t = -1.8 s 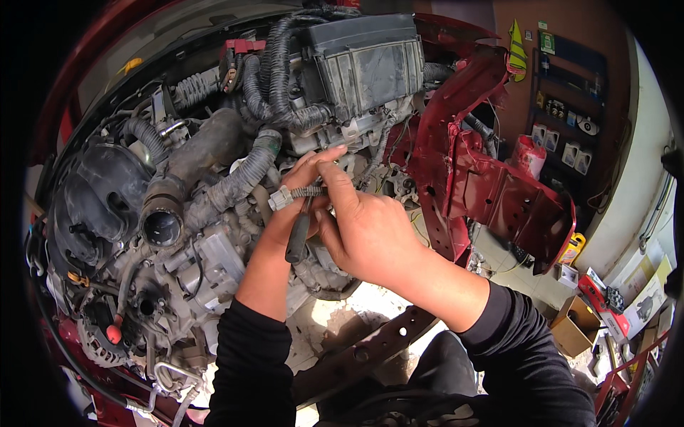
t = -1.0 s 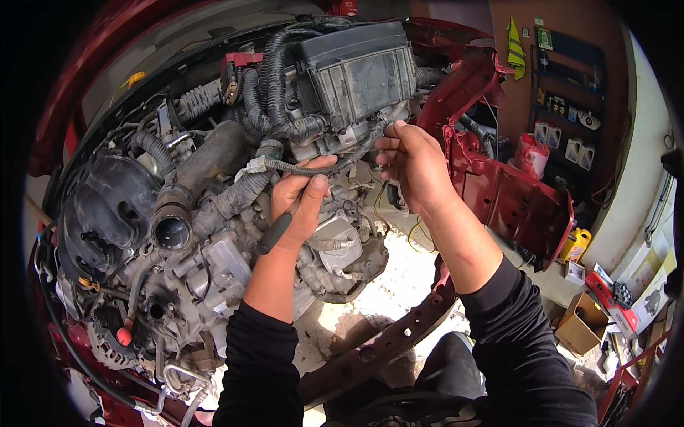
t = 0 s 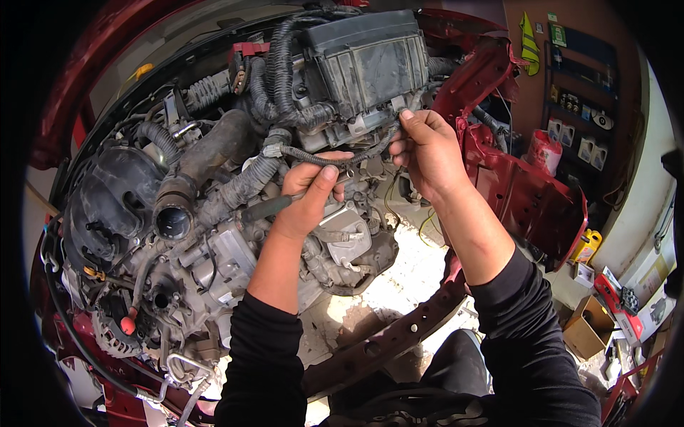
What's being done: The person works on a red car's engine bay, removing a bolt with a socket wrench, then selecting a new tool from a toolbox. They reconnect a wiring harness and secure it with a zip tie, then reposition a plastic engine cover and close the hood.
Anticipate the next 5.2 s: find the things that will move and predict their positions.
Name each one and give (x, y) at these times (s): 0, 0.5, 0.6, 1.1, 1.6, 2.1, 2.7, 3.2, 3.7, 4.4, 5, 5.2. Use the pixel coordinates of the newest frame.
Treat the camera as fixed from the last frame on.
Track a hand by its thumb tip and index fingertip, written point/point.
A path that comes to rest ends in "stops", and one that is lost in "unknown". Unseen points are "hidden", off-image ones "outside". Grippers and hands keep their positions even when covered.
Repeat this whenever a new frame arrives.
ratchet socket wrench with dark handle: (291, 199) (299, 200) (300, 199) (302, 203) (293, 199) (275, 194) (269, 189) (280, 192) (286, 195) (274, 198) (269, 196) (276, 195)
corrugated wiring harness with gray connector: (351, 160) (363, 158) (363, 158) (379, 183) (384, 193) (428, 215) (407, 166) (417, 179) (397, 189) (359, 180) (341, 152) (341, 155)
left hand: (334, 167)/(348, 156) (341, 169)/(355, 157) (343, 170)/(356, 156) (345, 171)/(353, 156) (331, 169)/(340, 157) (308, 164)/(317, 154) (300, 159)/(311, 153) (313, 162)/(324, 159) (323, 162)/(337, 159) (328, 170)/(337, 159) (309, 173)/(316, 148) (310, 172)/(318, 152)
right hand: (405, 110)/(406, 122) (412, 108)/(411, 120) (411, 105)/(411, 117) (408, 103)/(405, 121) (395, 136)/(385, 154) (407, 160)/(405, 180) (384, 167)/(380, 170) (388, 178)/(387, 178) (390, 196)/(374, 197) (371, 182)/(354, 174) (326, 165)/(329, 185) (323, 168)/(333, 189)

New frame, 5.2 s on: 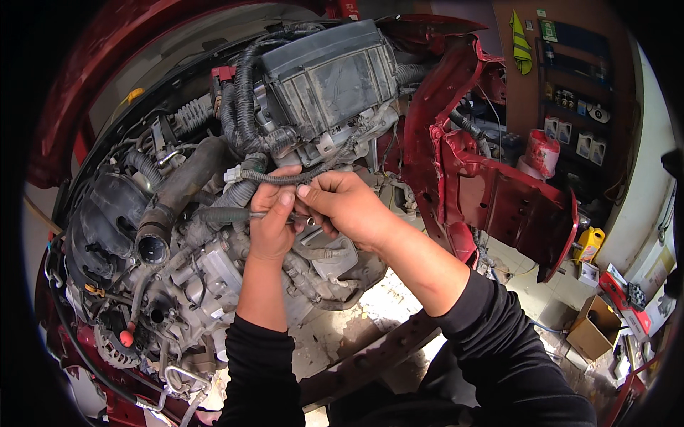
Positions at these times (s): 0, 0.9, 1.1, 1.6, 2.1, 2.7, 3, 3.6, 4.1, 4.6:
ratchet socket wrench with dark handle: (256, 216) (275, 211) (276, 213) (278, 210) (282, 204) (344, 296) (384, 274) (381, 181) (397, 204) (393, 200)
corrugated wiring harness with gray connector: (311, 175) (341, 188) (337, 186) (331, 177) (329, 177) (351, 194) stops
left hand: (287, 192)/(296, 171) (309, 200)/(323, 187) (308, 196)/(322, 182) (304, 186)/(318, 172) (297, 182)/(315, 178) (365, 285)/(359, 281) (391, 245)/(385, 240) (383, 183)/(378, 179) stops
right hand: (298, 188)/(309, 208) (378, 128)/(370, 147) (380, 126)/(371, 147) (379, 120)/(375, 142) (391, 154)/(375, 173) (498, 251)/(510, 214) (418, 321)/(420, 305) (403, 322)/(407, 310) stops

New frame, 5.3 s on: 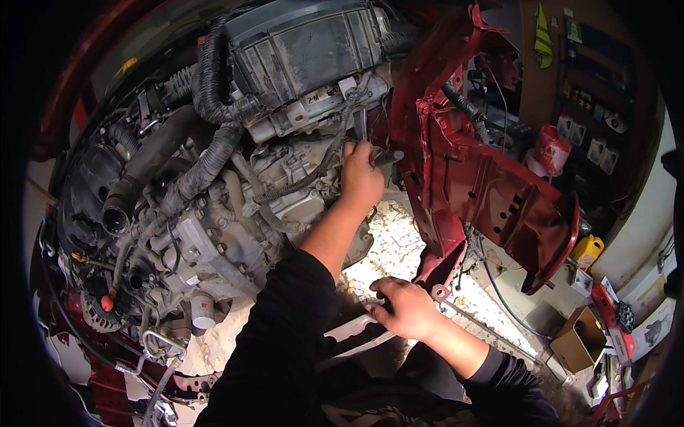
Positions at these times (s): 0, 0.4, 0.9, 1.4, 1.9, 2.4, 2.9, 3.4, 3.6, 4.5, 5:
ratchet socket wrench with dark handle: (383, 159) (378, 170) (376, 178) (370, 192) (365, 155) (369, 176) (377, 176) (373, 161) (372, 174) (380, 179) (375, 178)
left hand: (368, 164)/(372, 157) (369, 177)/(374, 155) (353, 170)/(362, 157) (355, 171)/(352, 162) (353, 165)/(353, 162) (358, 166)/(354, 164) (357, 168)/(355, 167) (353, 167)/(351, 167) (355, 167)/(351, 167) stops
right hand: (370, 298)/(376, 278) (387, 149)/(383, 152) (390, 181)/(382, 177) (383, 207)/(382, 203) (368, 183)/(371, 168) (370, 180)/(375, 170) (370, 178)/(378, 176) (376, 184)/(385, 176) (370, 184)/(377, 176) (377, 194)/(388, 188) (364, 178)/(366, 184)

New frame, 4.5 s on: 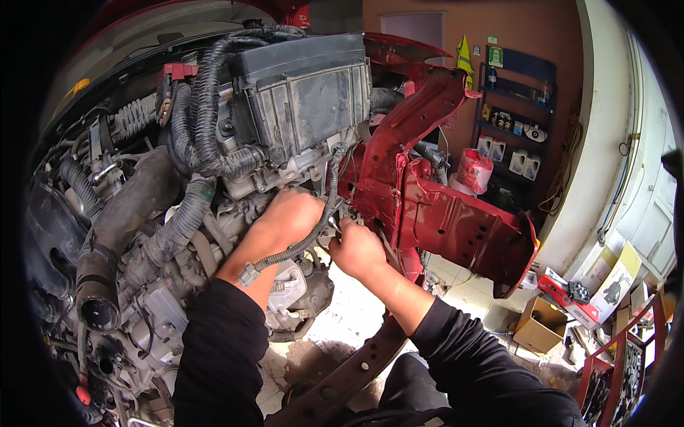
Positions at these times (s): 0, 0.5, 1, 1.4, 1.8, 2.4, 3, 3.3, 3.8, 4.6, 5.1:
ratchet socket wrench with dark handle: (338, 226) (331, 226) (336, 207) (332, 229) (335, 219) (334, 229) (330, 219) (337, 223) (328, 223) (337, 223) (330, 226)
right hand: (336, 241)/(344, 234) (317, 226)/(319, 231) (337, 236)/(344, 229) (319, 231)/(322, 228) (341, 234)/(343, 222) (328, 240)/(334, 240) (348, 231)/(345, 226) (333, 239)/(340, 234) (316, 231)/(319, 232) (338, 238)/(344, 232) (322, 234)/(328, 234)

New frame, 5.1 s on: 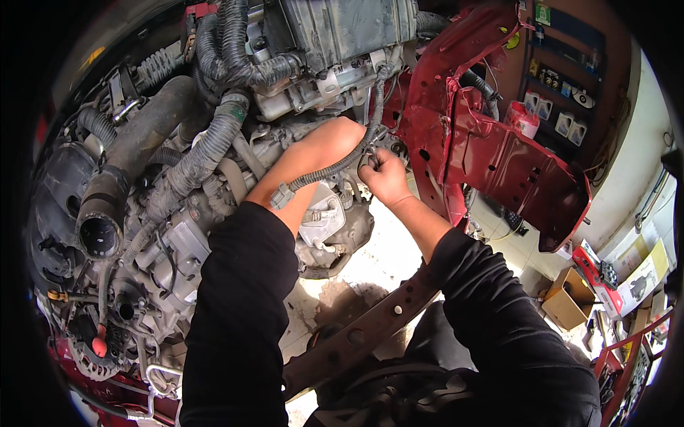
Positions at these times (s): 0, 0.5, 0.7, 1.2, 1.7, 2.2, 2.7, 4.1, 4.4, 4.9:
right hand: (363, 167)/(369, 168) (382, 166)/(389, 165) (377, 174)/(386, 167) (376, 174)/(382, 169) (373, 173)/(378, 170) (368, 173)/(376, 172) (382, 171)/(386, 165) (386, 170)/(388, 164) (378, 171)/(380, 162) (361, 175)/(372, 180)

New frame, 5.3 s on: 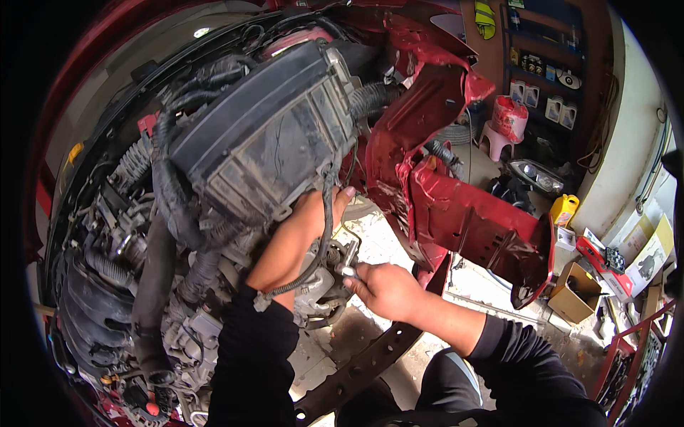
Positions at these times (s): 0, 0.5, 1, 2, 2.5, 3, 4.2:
ratchet socket wrench with dark handle: (351, 272) (383, 392) outside hidden hidden hidden hidden
left hand: (350, 186)/(335, 200) (349, 226)/(340, 218) (362, 423)/(360, 409) outside (179, 208)/(157, 172) (231, 236)/(181, 167) (202, 243)/(182, 216)
right hand: (348, 284)/(365, 284) (384, 401)/(399, 392) outside unknown

